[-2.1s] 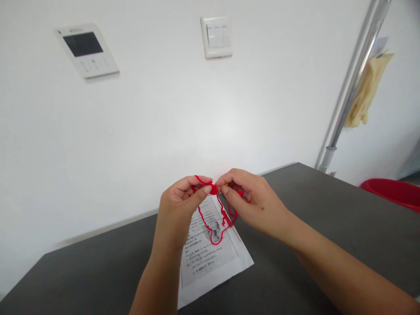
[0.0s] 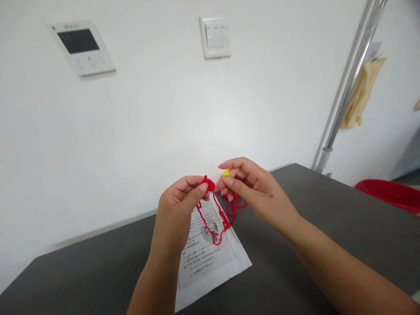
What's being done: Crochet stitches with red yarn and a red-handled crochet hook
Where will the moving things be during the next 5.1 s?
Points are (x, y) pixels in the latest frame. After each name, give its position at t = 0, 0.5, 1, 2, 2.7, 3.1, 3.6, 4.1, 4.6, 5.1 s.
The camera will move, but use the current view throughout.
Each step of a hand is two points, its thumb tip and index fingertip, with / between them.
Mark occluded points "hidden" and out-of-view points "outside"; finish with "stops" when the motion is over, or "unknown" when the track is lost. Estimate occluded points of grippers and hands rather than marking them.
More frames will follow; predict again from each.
small red crochet piece: (209, 185) (216, 188) (215, 188) (216, 188) (215, 188) (217, 188) (221, 194) (221, 193) (218, 188) (218, 188)
yellow stitch marker: (226, 174) (225, 185) (224, 183) (222, 185) (221, 185) (223, 183) (227, 187) (226, 185) (223, 181) (222, 186)
left hand: (212, 185)/(207, 182) (216, 187)/(216, 184) (214, 188)/(216, 185) (210, 189)/(217, 189) (210, 189)/(218, 190) (210, 189)/(217, 190) (220, 190)/(219, 190) (218, 190)/(219, 189) (210, 188)/(215, 189) (205, 190)/(214, 191)
right hand: (222, 179)/(220, 171) (213, 190)/(223, 189) (215, 190)/(222, 188) (219, 194)/(223, 191) (217, 194)/(222, 191) (221, 192)/(224, 190) (228, 195)/(228, 192) (227, 193)/(227, 189) (219, 189)/(224, 186) (217, 187)/(223, 187)

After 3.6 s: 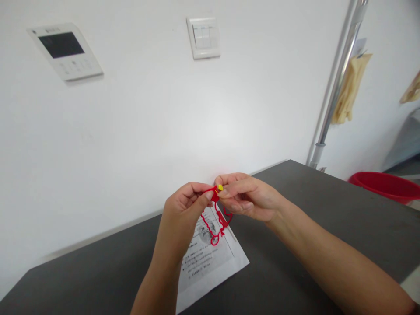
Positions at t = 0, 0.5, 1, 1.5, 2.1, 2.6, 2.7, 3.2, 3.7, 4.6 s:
small red crochet piece: (215, 195) (215, 194) (211, 189) (212, 189) (211, 191) (210, 192) (208, 193) (210, 191) (210, 193) (212, 182)
yellow stitch marker: (220, 188) (219, 186) (216, 183) (215, 187) (214, 186) (212, 186) (211, 187) (211, 186) (211, 187) (215, 179)
left hand: (214, 191)/(213, 191) (212, 191)/(213, 190) (204, 190)/(209, 190) (199, 192)/(208, 192) (202, 191)/(211, 194) (199, 192)/(209, 194) (199, 193)/(209, 196) (204, 191)/(212, 199) (207, 190)/(206, 191) (198, 183)/(193, 181)
right hand: (221, 196)/(221, 193) (220, 194)/(220, 190) (212, 190)/(217, 187) (210, 189)/(216, 188) (211, 186)/(216, 185) (209, 187)/(214, 187) (209, 186)/(214, 189) (208, 185)/(214, 189) (205, 184)/(210, 190) (208, 181)/(216, 181)

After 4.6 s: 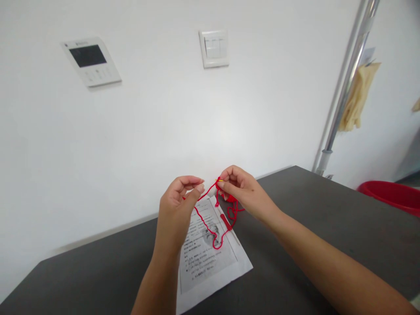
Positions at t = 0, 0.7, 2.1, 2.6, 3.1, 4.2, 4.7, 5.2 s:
small red crochet piece: (219, 185) (215, 194) (224, 177) (225, 176) (224, 178) (194, 185) (201, 187) (204, 188)
yellow stitch marker: (221, 181) (215, 190) (225, 170) (225, 169) (224, 171) (189, 177) (199, 178) (203, 179)
red-handled crochet hook: (226, 221) (226, 221) (226, 221) (226, 221) (226, 221) hidden (226, 205) (262, 164)
left hand: (205, 184)/(200, 183) (211, 190)/(212, 192) unknown
right hand: (214, 184)/(222, 183) (209, 195)/(216, 183) (221, 176)/(228, 170) (222, 175)/(228, 168) (220, 179)/(226, 172) (211, 212)/(211, 209) (214, 196)/(215, 197) (244, 163)/(239, 172)

